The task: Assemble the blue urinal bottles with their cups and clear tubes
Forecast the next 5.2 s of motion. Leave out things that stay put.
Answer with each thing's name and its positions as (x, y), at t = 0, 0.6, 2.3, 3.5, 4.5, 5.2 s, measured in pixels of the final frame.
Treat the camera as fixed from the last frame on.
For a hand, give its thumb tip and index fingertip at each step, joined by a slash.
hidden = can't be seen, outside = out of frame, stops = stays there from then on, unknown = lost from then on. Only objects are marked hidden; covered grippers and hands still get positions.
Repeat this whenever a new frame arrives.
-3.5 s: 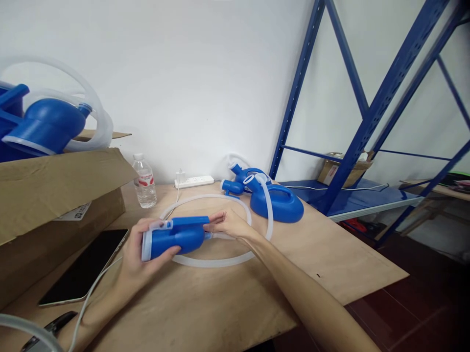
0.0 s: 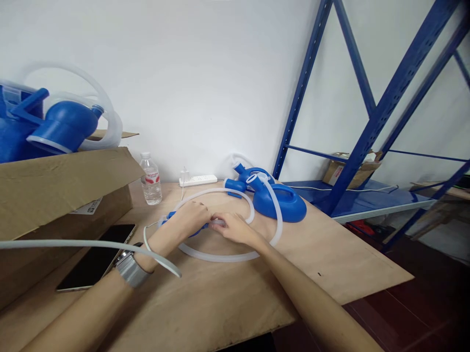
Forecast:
blue urinal cup with handle: (189, 231) (191, 231) hidden (197, 207) (164, 221) (164, 221)
clear corrugated tube with cap: (225, 258) (225, 258) (222, 262) (219, 267) (213, 307) (214, 307)
right hand: (211, 224)/(207, 222) (210, 224)/(207, 220) (213, 226)/(214, 223) (219, 216)/(219, 204) (250, 193)/(246, 180) (258, 207)/(245, 195)

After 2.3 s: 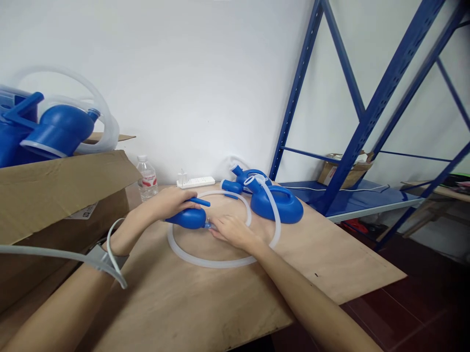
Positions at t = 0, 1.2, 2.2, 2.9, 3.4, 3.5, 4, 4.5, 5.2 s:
blue urinal cup with handle: hidden (195, 210) (162, 224) stops
clear corrugated tube with cap: (220, 264) (218, 269) (211, 309) (213, 309) (213, 314) (207, 317) (188, 323) (158, 263) (195, 339)
blue urinal bottle: (278, 204) (278, 204) (278, 204) (278, 204) (270, 218) (263, 223) (252, 231) (255, 218) (248, 219)
right hand: (211, 228)/(212, 225) (217, 218)/(217, 206) (247, 195)/(243, 182) (255, 209)/(242, 197) (255, 219)/(259, 198) (252, 226)/(255, 203) (246, 238)/(245, 211) (242, 220)/(245, 199) (236, 225)/(237, 203)

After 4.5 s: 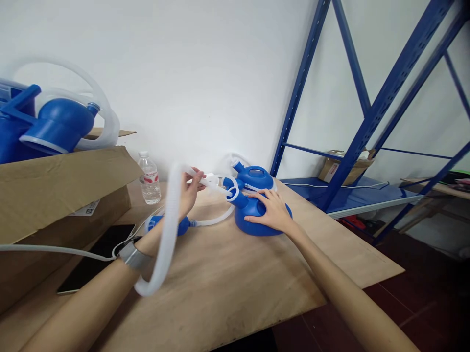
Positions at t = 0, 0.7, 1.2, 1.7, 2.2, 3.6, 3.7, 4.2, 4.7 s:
clear corrugated tube with cap: (163, 259) (202, 332) (203, 332) (214, 337) (205, 317) (218, 321) (209, 319) (198, 309) (217, 317)
left hand: (204, 170)/(200, 174) (231, 202)/(231, 190) (227, 206)/(228, 187) (225, 212)/(226, 187) (229, 203)/(227, 193) (231, 203)/(231, 198) (231, 203)/(231, 196) (215, 187)/(219, 179) (242, 201)/(235, 203)
right hand: (245, 217)/(247, 196) (238, 221)/(239, 199) (237, 222)/(238, 200) (235, 216)/(239, 200) (233, 213)/(239, 199) (231, 212)/(238, 200) (231, 212)/(238, 199) (231, 213)/(240, 182) (232, 213)/(237, 200)

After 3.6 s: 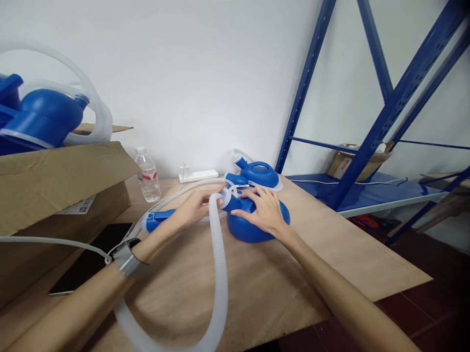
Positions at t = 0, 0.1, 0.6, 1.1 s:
clear corrugated tube with cap: (213, 334) (203, 331) (192, 320) (212, 329)
left hand: (230, 201)/(231, 196) (230, 201)/(231, 194) (212, 183)/(217, 175) (243, 199)/(235, 201)
right hand: (231, 211)/(240, 197) (231, 211)/(240, 197) (231, 211)/(242, 179) (232, 211)/(238, 198)

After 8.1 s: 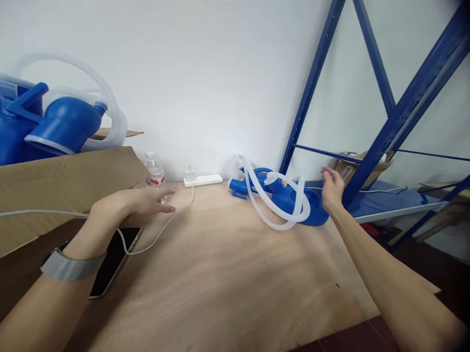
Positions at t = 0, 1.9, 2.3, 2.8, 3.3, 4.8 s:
clear corrugated tube with cap: (278, 225) (278, 225) (278, 225) (278, 225) (278, 225) (240, 144)
blue urinal cup with handle: (239, 188) (234, 190) (210, 221) (200, 253) (206, 258) (232, 262)
blue urinal bottle: (261, 179) (252, 177) (225, 193) (223, 213) (228, 216) (212, 218)
clear corrugated tube with cap: (239, 159) (228, 160) (195, 186) (189, 195) (179, 176) (145, 184)
left hand: (176, 208)/(178, 192) (196, 236)/(199, 217) (194, 224)/(193, 185) (205, 185)/(198, 174) (215, 187)/(205, 199) (207, 195)/(193, 202)
right hand: (325, 173)/(321, 168) (236, 199)/(239, 181) (220, 233)/(215, 201) (219, 268)/(212, 228) (225, 268)/(216, 227) (280, 199)/(269, 198)

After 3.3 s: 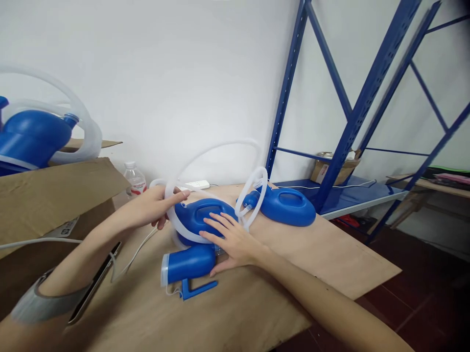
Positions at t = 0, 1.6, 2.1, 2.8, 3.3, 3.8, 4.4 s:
clear corrugated tube with cap: (219, 145) (218, 150) (218, 145) (233, 157) (266, 182) (264, 211) (236, 193)
blue urinal cup with handle: (189, 265) (215, 266) stops
blue urinal bottle: (206, 220) (192, 223) (191, 223) (188, 227) (186, 218) (190, 226) (186, 224)
clear corrugated tube with cap: (158, 184) (119, 195) stops
left hand: (193, 193)/(185, 205) (188, 201)/(176, 209) (185, 195)/(176, 206) (202, 196)/(193, 207) (218, 224)/(220, 193) (203, 207)/(205, 197) (197, 207)/(201, 198)
right hand: (209, 273)/(199, 233) (254, 200)/(246, 199) unknown

